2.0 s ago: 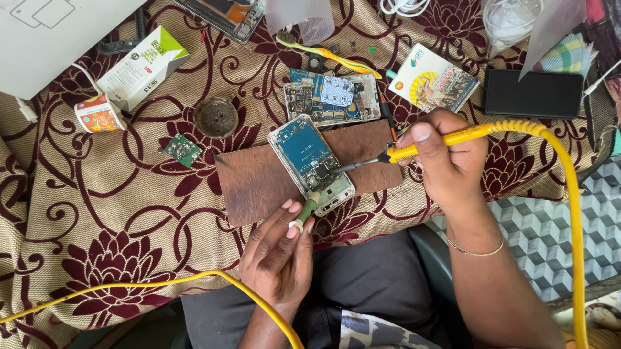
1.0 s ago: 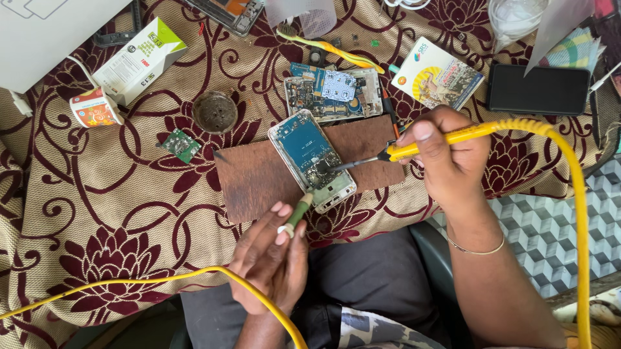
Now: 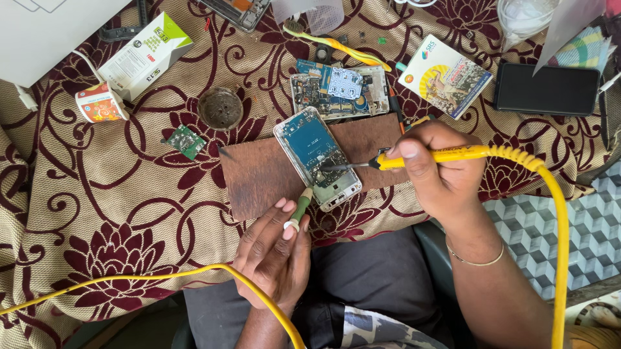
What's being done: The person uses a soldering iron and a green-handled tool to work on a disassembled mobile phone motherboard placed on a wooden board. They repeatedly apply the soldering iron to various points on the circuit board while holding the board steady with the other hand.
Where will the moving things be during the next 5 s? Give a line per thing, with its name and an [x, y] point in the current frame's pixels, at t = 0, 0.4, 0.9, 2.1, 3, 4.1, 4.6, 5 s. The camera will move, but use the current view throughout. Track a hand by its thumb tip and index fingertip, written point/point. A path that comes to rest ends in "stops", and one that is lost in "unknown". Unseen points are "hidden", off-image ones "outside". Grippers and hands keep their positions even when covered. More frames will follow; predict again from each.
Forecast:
yellow soldering iron: [399, 163] [405, 162] [408, 164] [411, 158] [406, 160] [411, 159] stops
green-handled screwdriver: [302, 206] [300, 205] [299, 209] [314, 211] [312, 210] [308, 208] stops
left hand: [307, 222]/[297, 215] [304, 222]/[292, 219] [305, 222]/[287, 222] [318, 229]/[310, 218] [318, 227]/[308, 222] [312, 225]/[301, 215] stops
right hand: [408, 146]/[400, 154] [413, 144]/[406, 155] [416, 143]/[408, 154] [421, 137]/[415, 150] [414, 140]/[408, 150] [420, 137]/[412, 148] [417, 139]/[410, 152] [422, 136]/[413, 147]

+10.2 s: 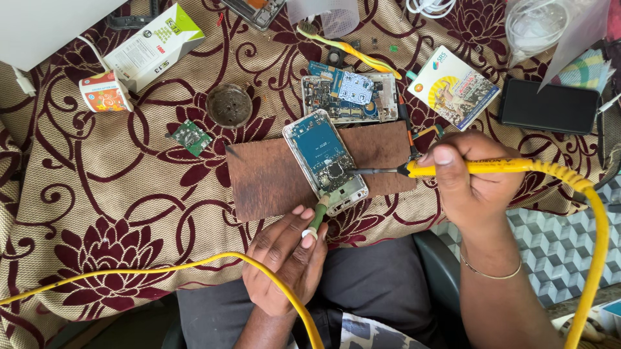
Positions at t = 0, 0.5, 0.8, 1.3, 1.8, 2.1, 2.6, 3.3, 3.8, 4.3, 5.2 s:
yellow soldering iron: [429, 171] [426, 173] [425, 174] [413, 178] [416, 178] [414, 179] [420, 178] [419, 177] [420, 176] stops
right hand: [443, 151]/[437, 162] [437, 152]/[431, 166] [438, 153]/[430, 167] [424, 164]/[418, 172] [424, 161]/[420, 171] [424, 163]/[418, 170] [431, 159]/[426, 173] [430, 158]/[427, 170] [433, 157]/[427, 171] [429, 156]/[426, 172] [435, 153]/[431, 169]

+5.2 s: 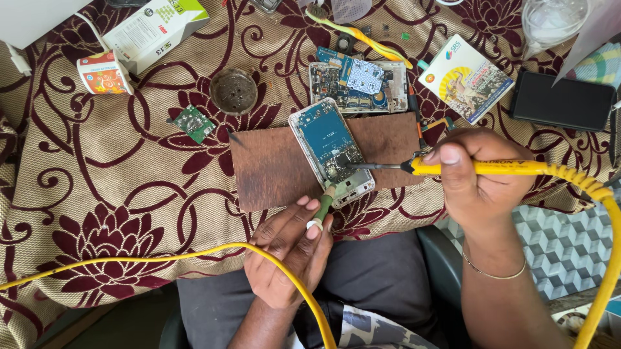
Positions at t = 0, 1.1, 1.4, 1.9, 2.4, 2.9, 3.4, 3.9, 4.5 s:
yellow soldering iron: [434, 168] [431, 169] [430, 169] [428, 170] [431, 169] [430, 169] [429, 170] [434, 168] [418, 170]
right hand: [449, 148]/[442, 164] [444, 148]/[439, 166] [443, 150]/[439, 166] [442, 152]/[437, 164] [444, 150]/[439, 166] [443, 151]/[437, 165] [440, 150]/[438, 166] [450, 150]/[443, 162] [429, 156]/[427, 166]

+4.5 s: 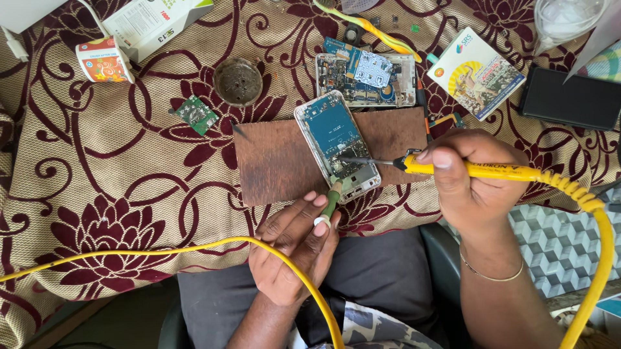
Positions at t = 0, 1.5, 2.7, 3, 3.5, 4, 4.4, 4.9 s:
yellow soldering iron: [427, 168] [422, 166] [423, 163] [423, 161] [429, 150] [439, 152] [443, 152] [435, 152]
green-handled screwdriver: [332, 199] [325, 199] [316, 191] [317, 191] [316, 189] [317, 190] [319, 194] [322, 194]
left hand: [337, 212]/[325, 218] [330, 213]/[320, 214] [324, 203]/[307, 208] [325, 202]/[308, 206] [323, 202]/[305, 204] [323, 204]/[302, 211] [322, 209]/[300, 216] [326, 207]/[306, 214]
right hand: [440, 153]/[437, 164] [434, 153]/[431, 161] [440, 146]/[433, 158] [439, 145]/[433, 155] [448, 130]/[437, 149] [461, 132]/[448, 146] [462, 126]/[451, 144] [451, 127]/[442, 146]

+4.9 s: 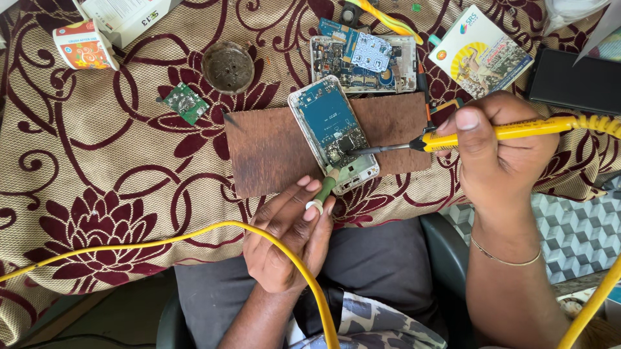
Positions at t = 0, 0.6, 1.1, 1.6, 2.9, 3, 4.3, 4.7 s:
yellow soldering iron: [448, 141] [449, 144] [451, 143] [543, 127] [511, 113] [503, 112] [385, 71] [378, 73]
green-handled screwdriver: [327, 185] [328, 185] [329, 185] [315, 190] [285, 154] [286, 158] [284, 144] [284, 143]
left hand: [332, 198]/[311, 207] [334, 199]/[312, 207] [334, 198]/[314, 202] [310, 203]/[285, 212] [258, 144]/[238, 127] [256, 147]/[237, 131] [270, 146]/[241, 138] [271, 146]/[242, 136]
right hand: [468, 114]/[456, 134] [467, 120]/[459, 137] [470, 118]/[462, 136] [596, 104]/[562, 122] [542, 101]/[508, 120] [533, 99]/[501, 119] [390, 41]/[392, 57] [378, 46]/[386, 61]

